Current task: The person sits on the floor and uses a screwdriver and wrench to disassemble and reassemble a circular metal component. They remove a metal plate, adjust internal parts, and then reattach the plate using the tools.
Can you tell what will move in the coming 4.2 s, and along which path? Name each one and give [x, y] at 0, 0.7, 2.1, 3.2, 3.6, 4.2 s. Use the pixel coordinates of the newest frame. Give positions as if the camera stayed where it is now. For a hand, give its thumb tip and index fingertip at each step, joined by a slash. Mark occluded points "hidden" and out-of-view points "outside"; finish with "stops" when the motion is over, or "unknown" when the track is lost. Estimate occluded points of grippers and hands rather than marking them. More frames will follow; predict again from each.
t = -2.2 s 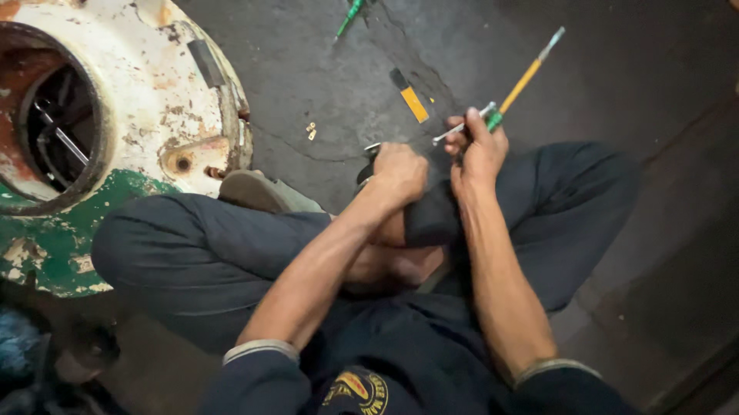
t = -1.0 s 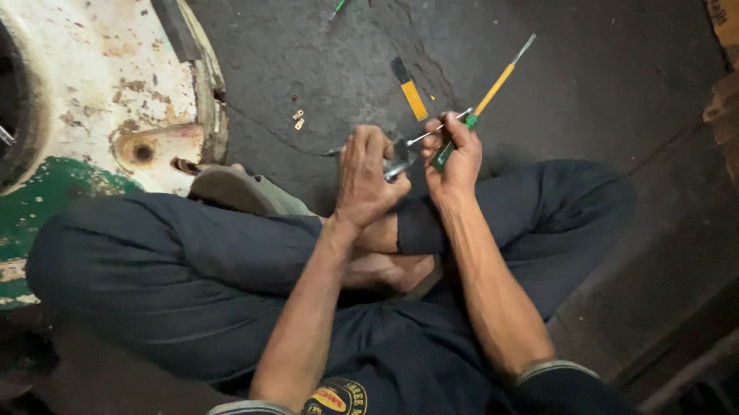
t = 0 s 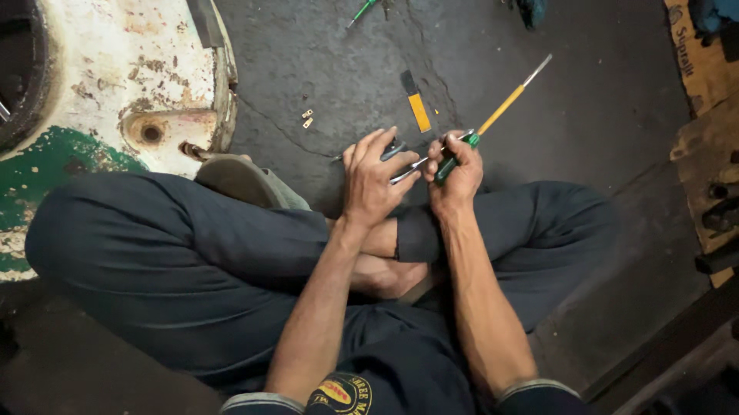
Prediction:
round black horn with metal bracket: [398, 163] [397, 160] [389, 158] [367, 166] stops
yellow screwdriver with green handle: [497, 114] [500, 103] [461, 52] [462, 75] stops
small silver wrench: [430, 157] [425, 156] [439, 117] [446, 103] stops
left hand: [416, 177]/[414, 155] [416, 177]/[413, 158] [409, 186]/[426, 160] [393, 206]/[381, 183] [278, 91]/[270, 72] [312, 57]/[314, 60]
right hand: [454, 139]/[451, 138] [445, 135]/[443, 135] [452, 83]/[454, 89] [365, 120]/[356, 110] [351, 134]/[338, 132] [367, 131]/[353, 123]

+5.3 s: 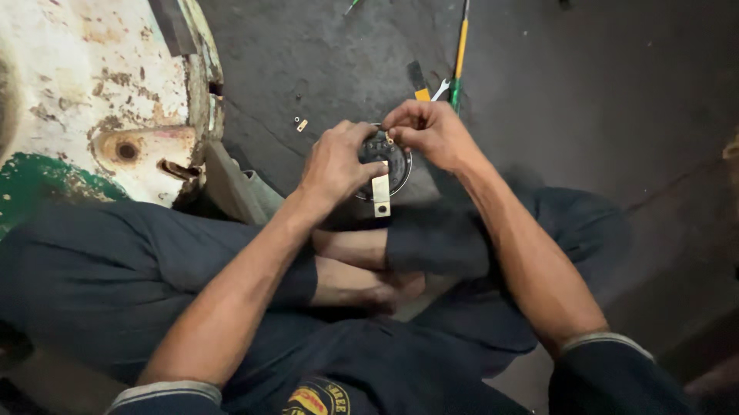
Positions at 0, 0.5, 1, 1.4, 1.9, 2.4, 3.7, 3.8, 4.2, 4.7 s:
left hand: [385, 169]/[375, 131] [390, 158]/[381, 124] [385, 132]/[381, 123] [382, 138]/[377, 118] [365, 147]/[372, 128] [363, 149]/[371, 130] [363, 145]/[371, 128] [365, 147]/[371, 131] [357, 149]/[364, 131] [285, 120]/[286, 105]
right hand: [394, 135]/[388, 128] [399, 122]/[393, 117] [396, 124]/[393, 118] [398, 123]/[401, 109] [393, 137]/[395, 129] [397, 136]/[397, 128] [396, 133]/[396, 128] [393, 133]/[395, 125] [406, 117]/[403, 105] [414, 107]/[412, 98]

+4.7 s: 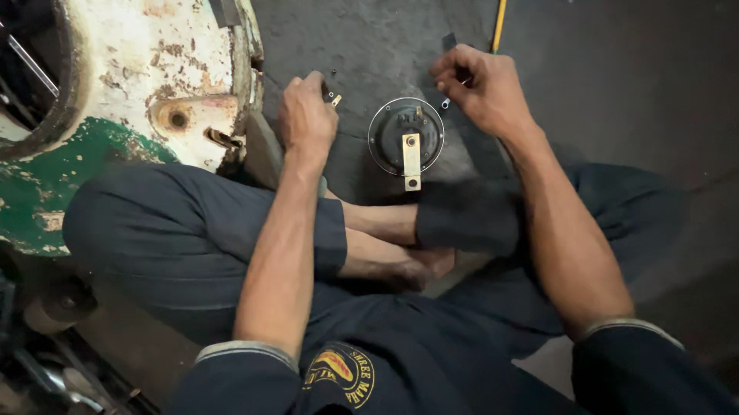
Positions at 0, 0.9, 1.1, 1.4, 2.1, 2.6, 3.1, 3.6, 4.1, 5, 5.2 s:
small brass terminal tab: [336, 100] [388, 112] [400, 115] [399, 114] [398, 114] [396, 111] stops
left hand: [319, 101]/[320, 87] [367, 99]/[371, 84] [396, 110]/[403, 101] [395, 109]/[401, 98] [396, 107]/[399, 98] [393, 107]/[399, 98] [380, 100]/[386, 81] [322, 100]/[316, 83] [382, 92]/[377, 80] [396, 113]/[396, 103] [391, 112]/[392, 101]
right hand: [441, 80]/[439, 70] [444, 78]/[440, 70] [442, 77]/[437, 69] [444, 77]/[439, 70] [438, 81]/[433, 72] [438, 77]/[433, 70] [481, 29]/[478, 26] [476, 32]/[473, 27] [461, 54]/[459, 44] [463, 47]/[463, 37] [462, 49]/[462, 39]

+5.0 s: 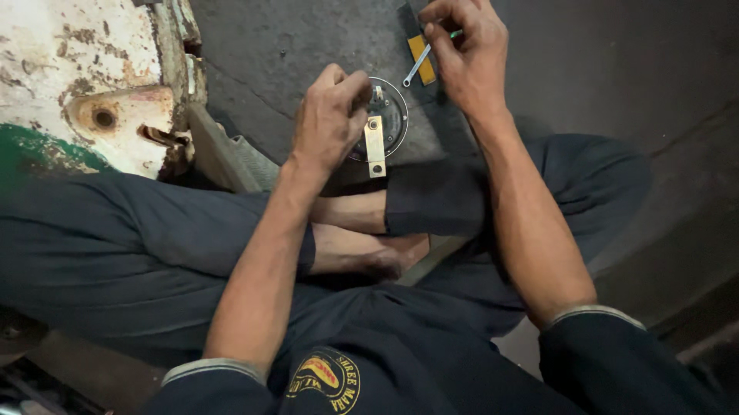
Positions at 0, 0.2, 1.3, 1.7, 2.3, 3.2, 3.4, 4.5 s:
round black horn with metal bracket: [376, 120] [376, 120] [376, 120] [376, 120] [376, 120] [371, 119] [370, 120] [366, 109]
small silver wrench: [419, 62] [419, 62] [419, 62] [419, 62] [373, 101] [339, 125] [336, 126] [320, 116]
left hand: [363, 102]/[362, 90] [358, 100]/[357, 88] [360, 100]/[362, 85] [359, 98]/[357, 85] [355, 96]/[360, 77] [356, 98]/[358, 82] [363, 99]/[352, 86] [388, 135]/[335, 70]
right hand: [432, 24]/[431, 13] [431, 26]/[430, 15] [422, 26]/[421, 15] [426, 58]/[416, 48] [411, 68]/[407, 55] [390, 80]/[395, 76] [389, 82]/[398, 77] [373, 73]/[378, 56]

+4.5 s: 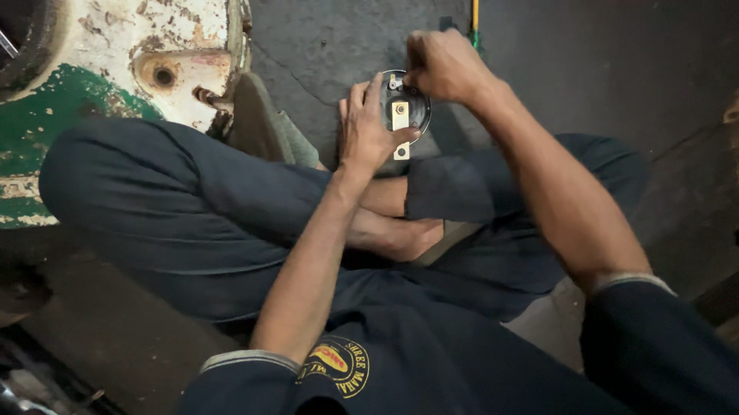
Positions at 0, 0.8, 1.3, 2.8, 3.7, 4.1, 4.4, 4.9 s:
round black horn with metal bracket: [400, 110] [402, 121] [403, 101] hidden [379, 98] [383, 106] [389, 102] [385, 98]
small silver wrench: [404, 82] [402, 136] [443, 124] hidden [399, 127] [396, 132] [396, 126] [401, 119]
left hand: [418, 134]/[377, 72] [456, 93]/[463, 72] [411, 57]/[398, 47] [466, 143]/[464, 138] [405, 36]/[392, 43] [425, 70]/[418, 58] [418, 49]/[416, 51] [400, 28]/[398, 35]
right hand: [410, 78]/[416, 64] [408, 136]/[435, 127] [439, 126]/[467, 130] [393, 130]/[407, 121] [400, 126]/[424, 121] [397, 130]/[422, 121] [398, 124]/[422, 118] [403, 117]/[430, 113]

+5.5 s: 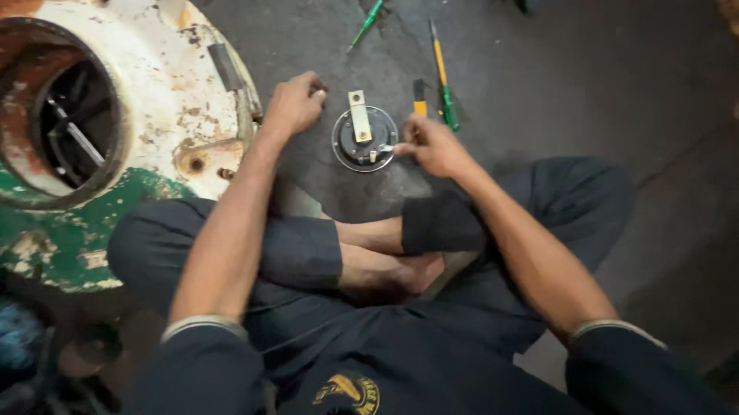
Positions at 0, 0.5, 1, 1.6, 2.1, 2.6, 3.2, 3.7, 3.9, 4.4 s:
small silver wrench: [390, 149] [411, 117] [414, 112] [410, 111] stops
left hand: [320, 92]/[319, 84] [319, 117]/[324, 105] [354, 138]/[352, 128] [361, 150]/[359, 145] [361, 148]/[355, 145] [360, 150]/[356, 146] [360, 154]/[358, 139] [360, 155]/[354, 145] [367, 157]/[357, 147] [363, 156]/[359, 149]
right hand: [395, 149]/[414, 140] [414, 119]/[438, 114] [418, 114]/[438, 113] [414, 113]/[434, 113] [413, 112]/[433, 113] stops

